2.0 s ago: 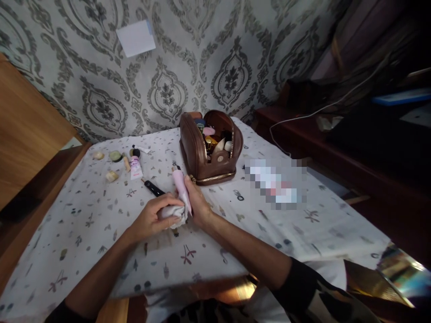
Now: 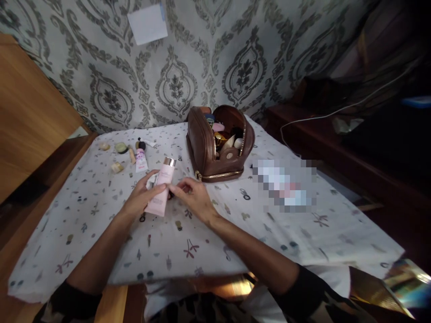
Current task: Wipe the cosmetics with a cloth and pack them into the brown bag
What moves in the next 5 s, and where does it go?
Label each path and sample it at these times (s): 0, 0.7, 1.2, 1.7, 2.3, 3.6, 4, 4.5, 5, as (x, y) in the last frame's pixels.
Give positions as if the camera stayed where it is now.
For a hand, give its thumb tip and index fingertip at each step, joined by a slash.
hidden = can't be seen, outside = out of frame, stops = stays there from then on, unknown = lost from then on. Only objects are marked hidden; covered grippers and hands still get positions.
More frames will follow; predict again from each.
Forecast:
pale pink tube with silver cap: (160, 188) (167, 181) (161, 180) (162, 177) (173, 167) (163, 166) (179, 176) (204, 169) (253, 81)
white wiping cloth: (151, 182) (147, 171) (135, 167) (135, 168) (170, 187) (156, 183) (158, 188) (170, 164) hidden
left hand: (167, 184)/(163, 171) (152, 172)/(151, 169) (127, 162)/(135, 162) (139, 167)/(143, 162) (180, 195)/(179, 186) (167, 180)/(166, 178) (172, 196)/(166, 183) (164, 162)/(176, 190) unknown
right hand: (169, 185)/(178, 192) (183, 173)/(189, 173) (170, 187)/(178, 185) (170, 191)/(175, 188) (176, 183)/(179, 179) (168, 197)/(167, 174) (190, 167)/(196, 153) (253, 144)/(238, 157) (276, 58)/(270, 74)

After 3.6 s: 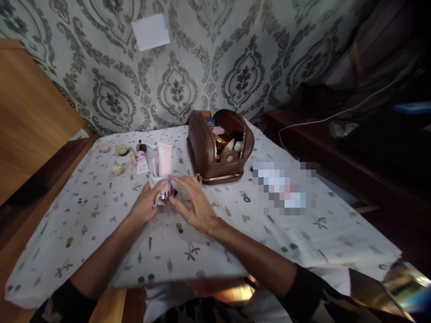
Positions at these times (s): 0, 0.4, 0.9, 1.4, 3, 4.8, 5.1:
pale pink tube with silver cap: (164, 169) (180, 179) (204, 172) (251, 88) (210, 119) stops
white wiping cloth: (158, 185) (159, 190) (172, 167) hidden (191, 180) (195, 183) (194, 183)
left hand: (168, 182)/(168, 181) (174, 198)/(168, 185) (166, 164)/(178, 192) unknown
right hand: (170, 199)/(168, 176) (192, 170)/(198, 156) (254, 147)/(239, 160) (274, 67)/(268, 81) (216, 119)/(211, 120) (208, 117)/(208, 121) (212, 115)/(212, 121)

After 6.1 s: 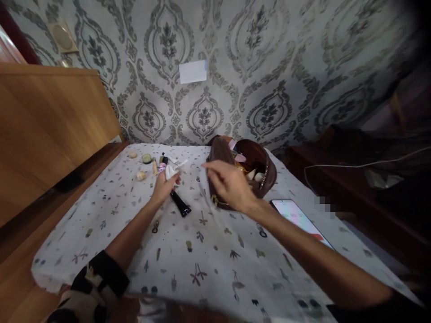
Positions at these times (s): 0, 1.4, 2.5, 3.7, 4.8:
white wiping cloth: (172, 170) (149, 169) (180, 194) (167, 189) (180, 192)
black cosmetic tube: (180, 203) (180, 203) (180, 203) (188, 205) (194, 197)
slim beige tube with metallic cap: (155, 167) (155, 170) (204, 195) (190, 192) (190, 192)
left hand: (179, 171)/(178, 176) (152, 174)/(150, 175) (186, 196)/(185, 194) (170, 190)/(166, 190) (182, 195)/(184, 188)
right hand: (210, 172)/(197, 169) (190, 205)/(183, 199) (198, 198)/(196, 194) (198, 216)/(193, 206) (204, 203)/(205, 199)

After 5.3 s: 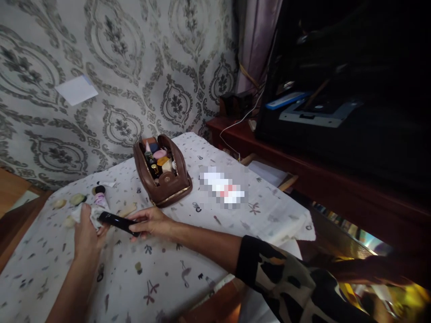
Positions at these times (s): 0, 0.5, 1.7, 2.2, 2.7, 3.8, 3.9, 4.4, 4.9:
white wiping cloth: (88, 216) (104, 220) hidden hidden (97, 226) (124, 234) (126, 235) (122, 234) (133, 231)
black cosmetic tube: (119, 223) (125, 221) (114, 228) (119, 226) (116, 231) (127, 214) (129, 213) (124, 205) (131, 130)
left hand: (90, 202)/(92, 215) (112, 207)/(118, 211) unknown
right hand: (123, 230)/(121, 221) (124, 232)/(125, 220) (121, 241)/(117, 230) (121, 237)/(118, 229) (121, 238)/(127, 230) (123, 226)/(125, 221) (123, 223)/(126, 219) (118, 224)/(121, 227) (145, 139)/(151, 148)

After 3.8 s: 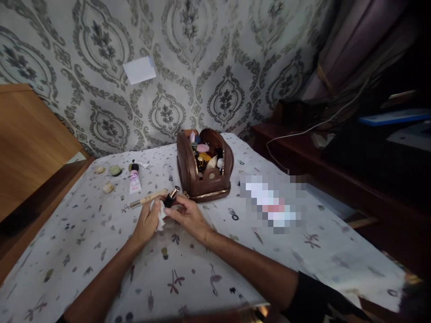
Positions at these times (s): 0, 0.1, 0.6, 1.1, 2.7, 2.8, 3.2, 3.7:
white wiping cloth: (160, 217) (161, 218) (158, 216) (168, 217) (170, 212) (163, 208) (155, 200) (162, 213)
black cosmetic tube: (169, 199) (171, 198) (168, 189) (208, 117) (199, 137) hidden hidden hidden
slim beige tube with metallic cap: (148, 199) (148, 199) (148, 199) (148, 199) (148, 199) (148, 199) (160, 195) (165, 200)
left hand: (162, 197)/(170, 200) (165, 199)/(172, 202) (176, 213)/(171, 209) (182, 211)/(172, 218) (176, 211)/(174, 215) (167, 205)/(169, 207) (151, 205)/(156, 196) (167, 207)/(169, 197)
right hand: (164, 209)/(163, 205) (166, 206)/(165, 203) (163, 207)/(162, 209) (214, 126)/(213, 138) (193, 126)/(193, 133) unknown

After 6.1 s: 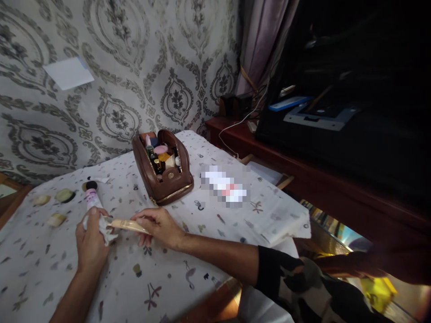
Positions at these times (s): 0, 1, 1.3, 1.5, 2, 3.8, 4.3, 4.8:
white wiping cloth: (103, 227) (120, 230) (123, 235) (126, 232) (126, 233) (135, 231) (135, 229) (134, 227)
slim beige tube with metallic cap: (128, 225) (111, 211) (122, 210) (129, 210) (137, 204) hidden hidden hidden
left hand: (99, 206)/(106, 218) (119, 209)/(126, 218) (122, 212)/(128, 226) (127, 212)/(132, 218) (132, 214)/(135, 220) (144, 216)/(144, 226) stops
right hand: (132, 218)/(129, 223) (129, 226)/(132, 213) (121, 245)/(130, 215) (124, 242)/(129, 217) (128, 228)/(133, 217) (142, 137)/(144, 136) (138, 136)/(140, 137) (138, 138)/(144, 142)

